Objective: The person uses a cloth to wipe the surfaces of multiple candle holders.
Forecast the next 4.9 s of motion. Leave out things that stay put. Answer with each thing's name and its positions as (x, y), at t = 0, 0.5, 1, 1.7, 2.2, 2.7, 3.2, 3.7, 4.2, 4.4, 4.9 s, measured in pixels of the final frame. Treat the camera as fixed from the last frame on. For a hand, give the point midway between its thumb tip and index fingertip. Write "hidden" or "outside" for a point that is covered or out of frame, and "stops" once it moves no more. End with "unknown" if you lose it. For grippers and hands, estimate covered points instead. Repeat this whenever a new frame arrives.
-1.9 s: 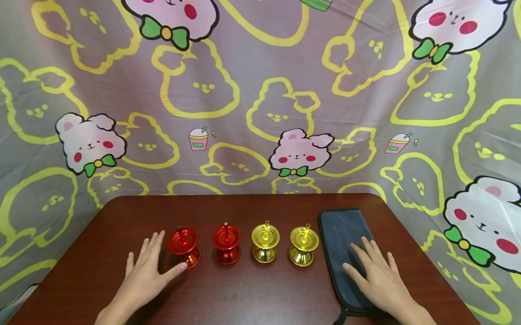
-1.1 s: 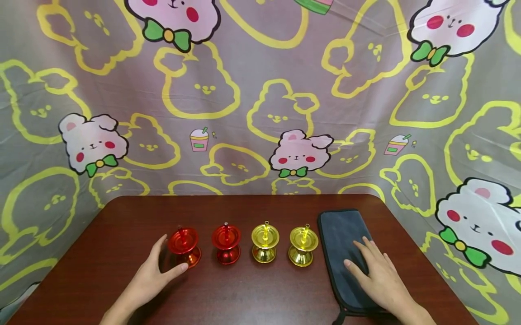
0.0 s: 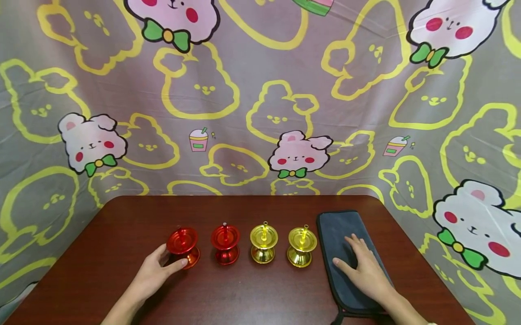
red metallic candle holder: (184, 248) (183, 248) (183, 248) (181, 247) (178, 249) (178, 249) (188, 251) (203, 254) (216, 258) (223, 261) (242, 272)
gray and pink cloth: (351, 261) (351, 261) (351, 261) (352, 260) (355, 261) (360, 263) (363, 262) (372, 269) (363, 276) (352, 277) (324, 277)
left hand: (183, 252) (187, 250) (188, 250) (186, 248) (183, 249) (184, 249) (193, 249) (207, 253) (221, 256) (228, 260) (246, 271)
right hand: (339, 249) (336, 252) (336, 253) (340, 253) (347, 248) (363, 242) (372, 238) (391, 242) (381, 244) (367, 246) (341, 251)

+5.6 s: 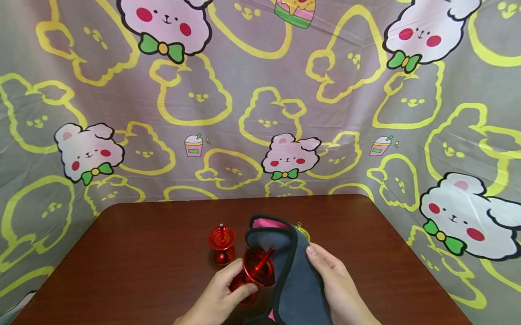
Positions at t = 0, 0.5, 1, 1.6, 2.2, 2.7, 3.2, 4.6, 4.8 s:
red metallic candle holder: (253, 275) (253, 279) (252, 281) (248, 290) hidden hidden (247, 289) (257, 293) (256, 293)
gray and pink cloth: (293, 269) (281, 273) (274, 276) (273, 280) (272, 277) (271, 275) (272, 278) (275, 280) (275, 281)
left hand: (259, 279) (260, 282) (262, 291) (268, 289) (266, 285) (264, 276) (264, 283) (265, 296) (263, 299)
right hand: (301, 246) (285, 263) (276, 268) (272, 272) (274, 268) (275, 271) (275, 276) (275, 281) (274, 283)

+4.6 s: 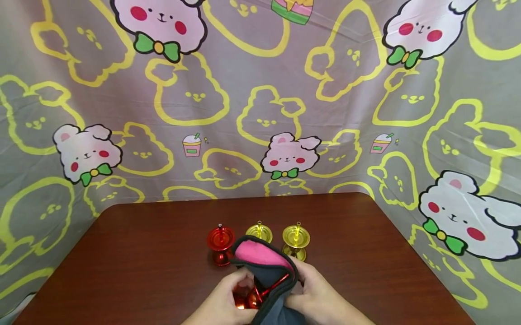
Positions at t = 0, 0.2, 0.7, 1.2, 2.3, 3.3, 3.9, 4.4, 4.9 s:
red metallic candle holder: (254, 297) (253, 297) (250, 301) (246, 306) (243, 263) (242, 269) (246, 260) (247, 265) (247, 269)
gray and pink cloth: (273, 284) (273, 285) (273, 288) (273, 288) (263, 269) (264, 269) (269, 265) stops
left hand: (262, 300) (260, 303) (261, 306) (260, 298) (246, 268) (247, 262) (244, 260) (249, 270) (251, 269)
right hand: (272, 284) (272, 287) (272, 290) (270, 294) (267, 259) (266, 260) (271, 251) (274, 252) (277, 257)

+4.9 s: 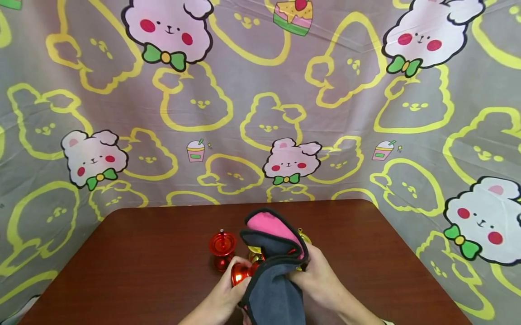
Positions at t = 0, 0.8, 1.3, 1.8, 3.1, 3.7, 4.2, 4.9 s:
red metallic candle holder: (248, 273) (247, 265) (248, 268) (255, 266) (258, 267) (262, 264) (261, 256) (263, 257)
gray and pink cloth: (274, 270) (268, 265) (265, 260) (271, 256) (273, 253) (276, 251) stops
left hand: (252, 273) (247, 264) (252, 268) (259, 272) (264, 277) (266, 273) (260, 269) (257, 270)
right hand: (278, 261) (281, 247) (276, 253) (279, 252) (273, 254) (278, 249) stops

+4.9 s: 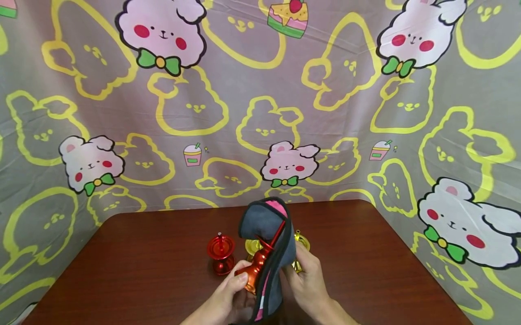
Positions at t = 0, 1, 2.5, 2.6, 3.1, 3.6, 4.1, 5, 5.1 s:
red metallic candle holder: (260, 260) (260, 259) (256, 257) (256, 260) (257, 271) (261, 271) (261, 268) (264, 260) (262, 259)
left hand: (254, 273) (252, 272) (249, 264) (252, 266) (268, 285) (266, 285) (263, 280) (258, 269) (256, 267)

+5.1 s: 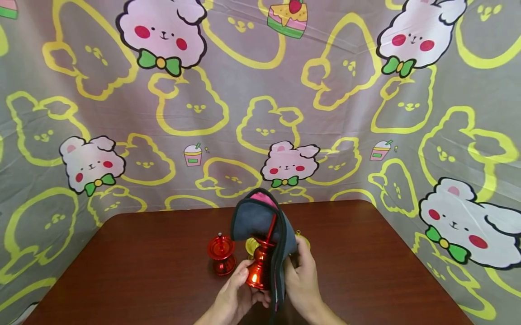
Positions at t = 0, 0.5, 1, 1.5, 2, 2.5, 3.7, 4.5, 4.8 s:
red metallic candle holder: (261, 258) (253, 252) (252, 247) (250, 245) (241, 242) (236, 241) (252, 250) (257, 251) (258, 252)
gray and pink cloth: (274, 242) (272, 242) (275, 249) (274, 259) (270, 270) (287, 283) (271, 281) (266, 283) (266, 283)
left hand: (256, 267) (241, 261) (241, 257) (238, 253) (227, 250) (223, 249) (240, 258) (247, 262) (251, 263)
right hand: (281, 245) (281, 241) (279, 240) (276, 245) (282, 251) (283, 260) (278, 251) (269, 257) (269, 258)

